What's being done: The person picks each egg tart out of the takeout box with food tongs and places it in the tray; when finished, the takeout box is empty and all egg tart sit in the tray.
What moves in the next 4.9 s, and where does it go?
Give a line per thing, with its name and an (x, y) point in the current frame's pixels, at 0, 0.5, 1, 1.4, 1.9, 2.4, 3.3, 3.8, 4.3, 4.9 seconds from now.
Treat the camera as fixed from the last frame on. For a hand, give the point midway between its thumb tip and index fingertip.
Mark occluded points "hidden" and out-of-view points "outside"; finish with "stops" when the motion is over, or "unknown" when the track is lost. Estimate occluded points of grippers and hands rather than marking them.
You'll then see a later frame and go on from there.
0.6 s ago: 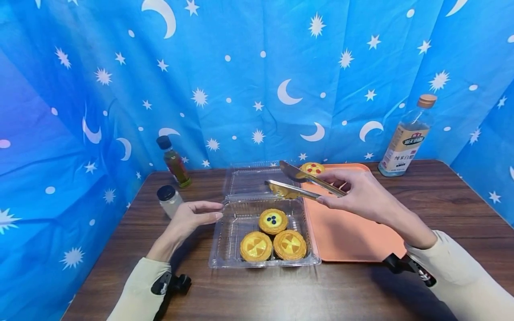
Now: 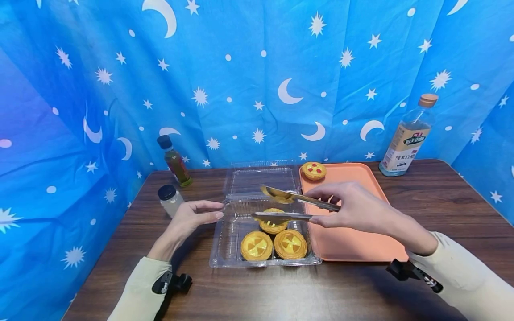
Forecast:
metal food tongs: (297, 208) (292, 225) (287, 233) (285, 236) (284, 238) (282, 238) (285, 232) (292, 220) (307, 205) (324, 191)
egg tart with yellow fruit pieces: (257, 247) (257, 247) (257, 247) (257, 247) (257, 247) (256, 245) (257, 238) (262, 224) (277, 208) (294, 191)
right hand: (311, 209) (304, 224) (299, 231) (295, 234) (291, 236) (291, 237) (296, 231) (307, 221) (323, 210) (339, 196)

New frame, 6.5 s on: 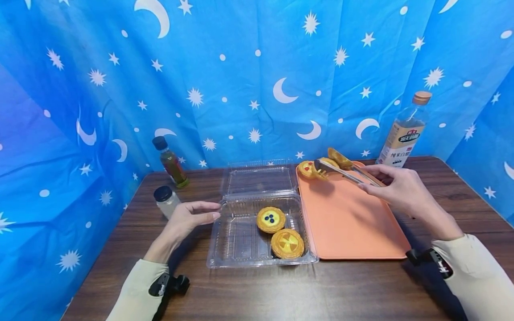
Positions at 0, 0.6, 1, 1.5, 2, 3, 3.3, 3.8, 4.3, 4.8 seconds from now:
metal food tongs: (350, 170) (359, 170) (364, 170) (365, 171) (367, 171) (362, 167) (352, 169) (334, 179) (317, 193) (304, 204)
egg tart with yellow fruit pieces: (326, 168) (336, 167) (342, 168) (346, 169) stops
right hand: (365, 179) (371, 178) (375, 178) (379, 178) (381, 177) (374, 175) (365, 176) (348, 185) (332, 198) (318, 208)

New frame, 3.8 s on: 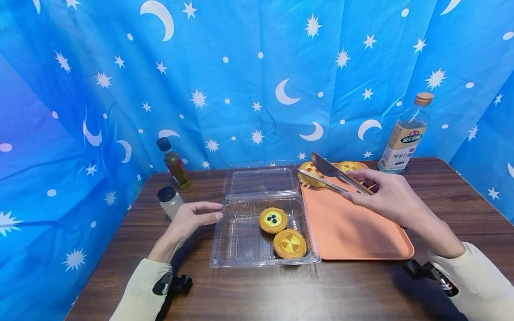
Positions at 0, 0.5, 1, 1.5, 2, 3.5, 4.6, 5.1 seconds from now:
metal food tongs: (337, 179) (320, 194) (306, 204) (299, 212) (298, 216) (292, 223) (296, 214) (310, 198)
egg tart with blueberries: (274, 220) (274, 220) (274, 220) (274, 220) (274, 220) (269, 222) (272, 210) (285, 193)
right hand: (350, 185) (335, 198) (320, 208) (311, 216) (310, 219) (302, 226) (309, 218) (323, 205)

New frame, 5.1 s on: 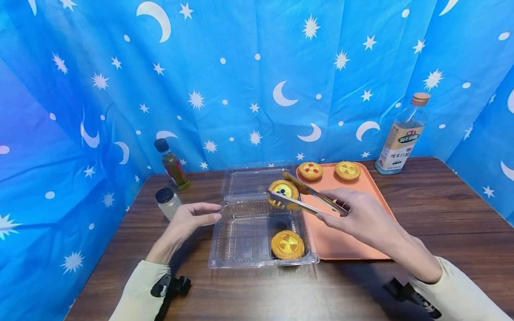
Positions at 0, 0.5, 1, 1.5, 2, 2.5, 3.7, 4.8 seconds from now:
metal food tongs: (308, 199) (324, 189) (332, 185) (336, 185) (334, 187) (334, 187) (332, 187) (315, 229)
egg tart with blueberries: (283, 193) (298, 185) (309, 181) (314, 182) (315, 185) stops
right hand: (321, 206) (338, 197) (348, 192) (350, 193) (348, 195) (348, 195) (345, 194) (327, 228)

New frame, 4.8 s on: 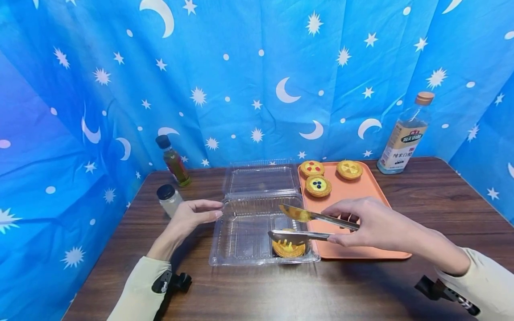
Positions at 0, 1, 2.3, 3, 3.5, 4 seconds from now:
metal food tongs: (316, 227) (308, 234) (308, 232) (324, 211) (343, 195) (357, 189)
egg tart with yellow fruit pieces: (288, 244) (285, 240) (284, 235) (294, 211) (314, 191) (329, 185)
right hand: (329, 227) (316, 237) (317, 236) (338, 215) (359, 201) (371, 195)

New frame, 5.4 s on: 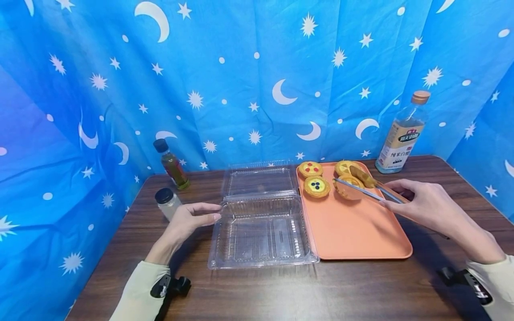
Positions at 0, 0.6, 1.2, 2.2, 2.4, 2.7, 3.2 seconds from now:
metal food tongs: (373, 188) (375, 188) (377, 187) (411, 176) (418, 178) (419, 183) (416, 189)
right hand: (385, 194) (388, 195) (390, 192) (428, 185) (435, 187) (438, 192) (436, 197)

